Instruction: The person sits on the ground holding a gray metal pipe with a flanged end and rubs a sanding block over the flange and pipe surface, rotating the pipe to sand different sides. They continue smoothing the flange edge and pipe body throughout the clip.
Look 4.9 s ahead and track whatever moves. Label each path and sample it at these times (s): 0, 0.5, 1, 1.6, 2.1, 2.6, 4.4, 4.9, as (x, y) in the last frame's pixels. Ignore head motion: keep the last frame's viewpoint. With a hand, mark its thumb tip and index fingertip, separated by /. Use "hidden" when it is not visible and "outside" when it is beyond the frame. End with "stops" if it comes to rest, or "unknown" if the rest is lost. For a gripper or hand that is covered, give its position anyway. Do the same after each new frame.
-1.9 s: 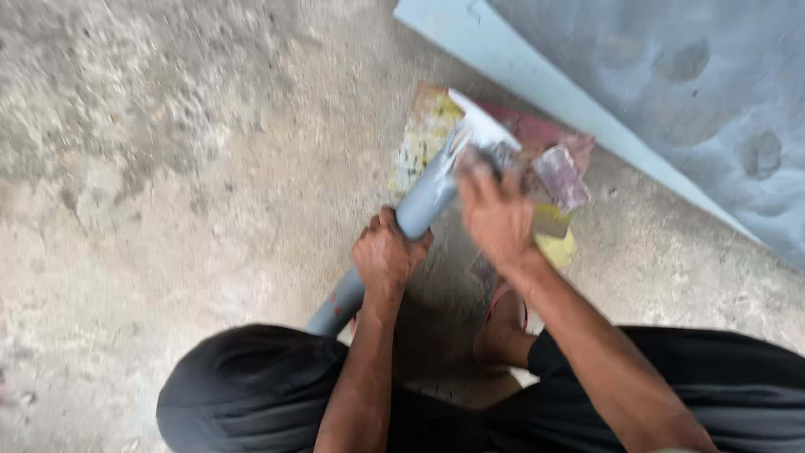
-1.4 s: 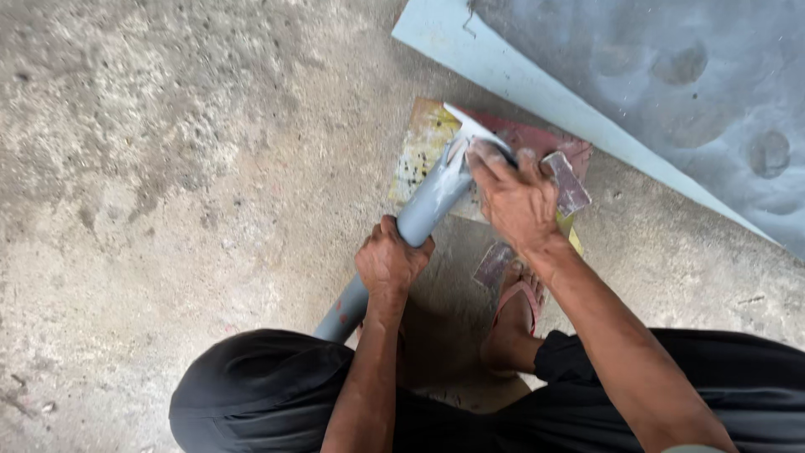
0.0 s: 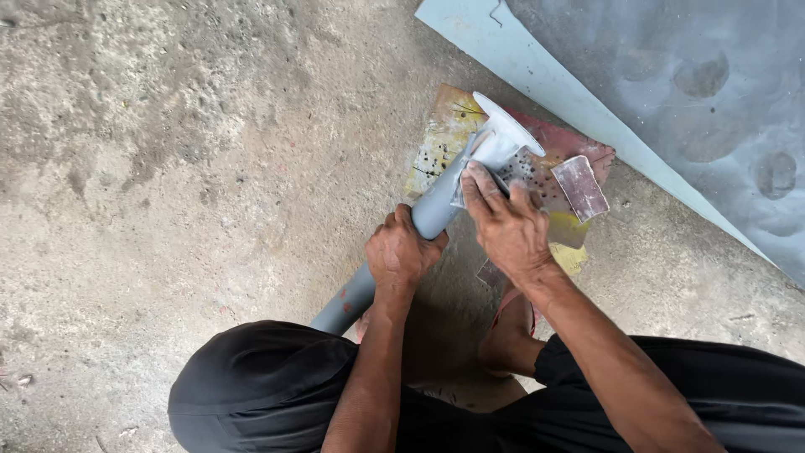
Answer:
gray metal pipe with flange: (431, 215) (432, 212) (430, 215) (434, 212) (431, 212) (432, 213) (443, 186) (434, 193)
left hand: (437, 232)/(409, 222) (435, 231)/(409, 219) (436, 234)/(409, 223) (439, 232)/(411, 219) (436, 229)/(410, 219) (435, 230)/(410, 218) (449, 213)/(420, 193) (436, 217)/(411, 203)
right hand: (489, 204)/(471, 182) (496, 179)/(484, 158) (488, 199)/(470, 178) (494, 196)/(479, 175) (490, 199)/(472, 175) (494, 195)/(477, 170) (479, 168)/(469, 138) (487, 183)/(473, 155)

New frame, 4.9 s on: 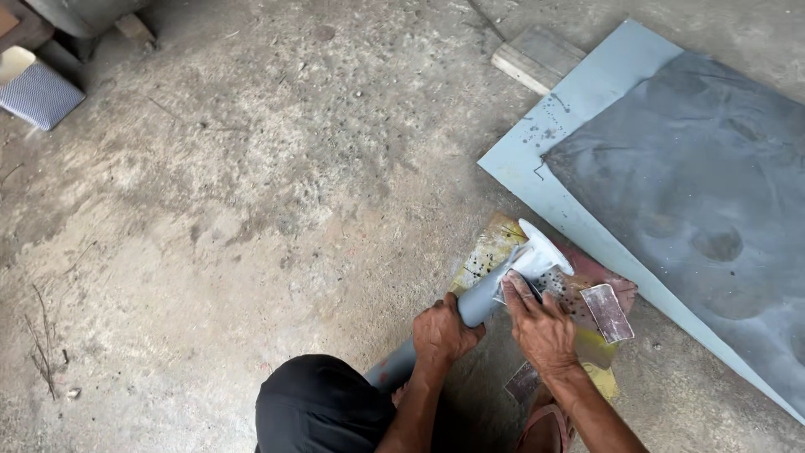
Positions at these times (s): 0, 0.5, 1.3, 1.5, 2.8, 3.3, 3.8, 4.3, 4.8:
gray metal pipe with flange: (477, 302) (478, 307) (472, 314) (473, 316) (472, 318) (473, 319) (468, 314) (463, 308) (464, 308)
dark gray folded sandpaper: (522, 286) (551, 271) (513, 304) (555, 277) (530, 297) (545, 291) (543, 288) (547, 289) (559, 297)
right hand: (524, 301)/(514, 275) (537, 299)/(528, 269) (519, 317)/(505, 293) (537, 298)/(529, 274) (522, 321)/(511, 292) (547, 297)/(536, 276) (532, 303)/(517, 284) (544, 295)/(537, 274) (547, 300)/(542, 282)

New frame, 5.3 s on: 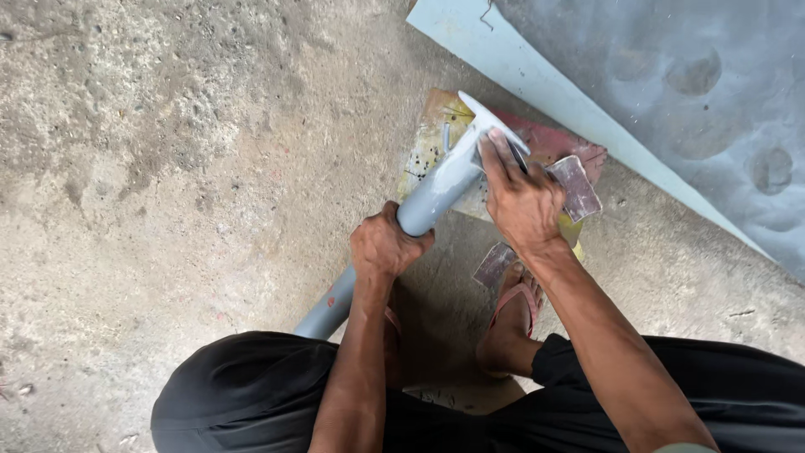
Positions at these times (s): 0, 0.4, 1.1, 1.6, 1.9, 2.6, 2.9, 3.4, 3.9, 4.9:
dark gray folded sandpaper: (504, 151) (504, 144) (519, 170) (501, 158) (503, 164) (514, 223) (488, 217) (474, 180) (476, 201) (480, 174)
right hand: (496, 164)/(486, 139) (498, 164)/(488, 136) (510, 178)/(497, 154) (495, 185)/(479, 156) (503, 185)/(483, 163) (513, 202)/(514, 192) (494, 185)/(486, 179) (494, 161)/(486, 157) (498, 180)/(484, 180) (478, 158)/(485, 162)

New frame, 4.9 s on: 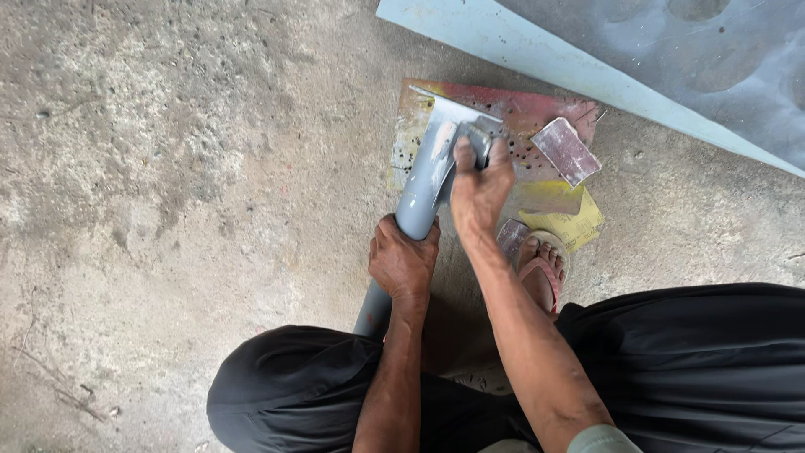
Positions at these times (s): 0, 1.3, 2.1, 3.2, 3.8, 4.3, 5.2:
gray metal pipe with flange: (416, 214) (417, 209) (417, 210) (424, 199) (424, 197) (423, 199) (418, 212)
dark gray folded sandpaper: (467, 154) (461, 164) (470, 149) (476, 134) (469, 151) (480, 134) (481, 144)
right hand: (461, 138)/(469, 141) (459, 144)/(464, 145) (460, 142)/(468, 143) (467, 134)/(472, 123) (461, 130)/(469, 129) (463, 133)/(472, 120) (477, 140)/(482, 140)

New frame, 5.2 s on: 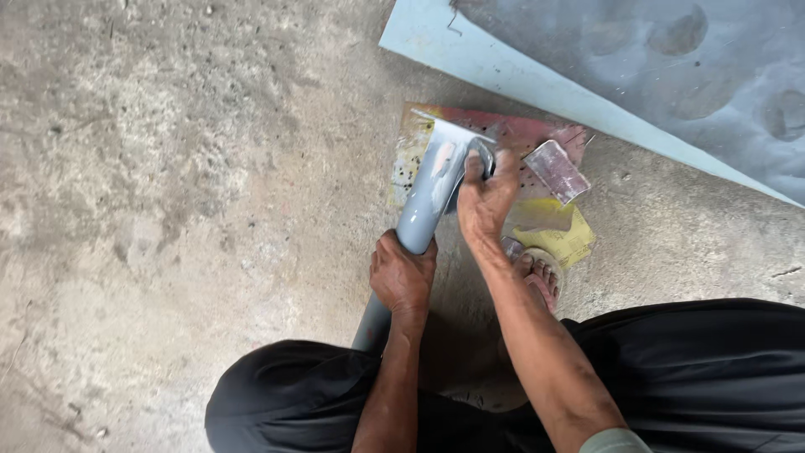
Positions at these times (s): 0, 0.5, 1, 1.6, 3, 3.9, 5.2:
dark gray folded sandpaper: (477, 165) (460, 182) (467, 165) (480, 173) (470, 180) (475, 167) (460, 219)
right hand: (473, 161)/(478, 161) (456, 160)/(463, 164) (461, 165)/(465, 156) (471, 161)/(474, 164) (467, 167)/(469, 163) (469, 161)/(473, 158) (446, 194)/(462, 165)

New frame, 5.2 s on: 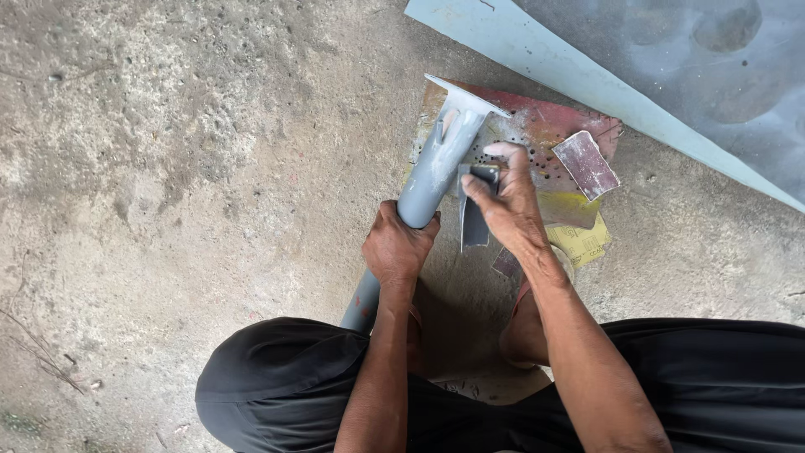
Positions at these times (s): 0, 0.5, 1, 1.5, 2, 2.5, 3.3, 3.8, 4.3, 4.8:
gray metal pipe with flange: (418, 203) (424, 201) (426, 199) (424, 189) (426, 185) (429, 189) (429, 195) stops
dark gray folded sandpaper: (477, 206) (475, 182) (493, 190) (457, 214) (467, 203) (470, 167) (472, 161) (477, 160) (466, 174) (472, 161)
left hand: (434, 214)/(399, 213) (438, 215)/(403, 210) (444, 212)/(404, 201) (449, 213)/(432, 199) (457, 212)/(425, 200) (453, 208)/(413, 180) (448, 207)/(411, 186) (446, 208)/(411, 186) stops
right hand: (464, 178)/(485, 149) (447, 195)/(499, 146) (499, 191)/(489, 162) (468, 225)/(462, 214) (481, 216)/(482, 208) (489, 165)/(463, 145) (499, 161)/(465, 134) (499, 158)/(465, 137) (495, 153)/(461, 142) (482, 162)/(459, 142)

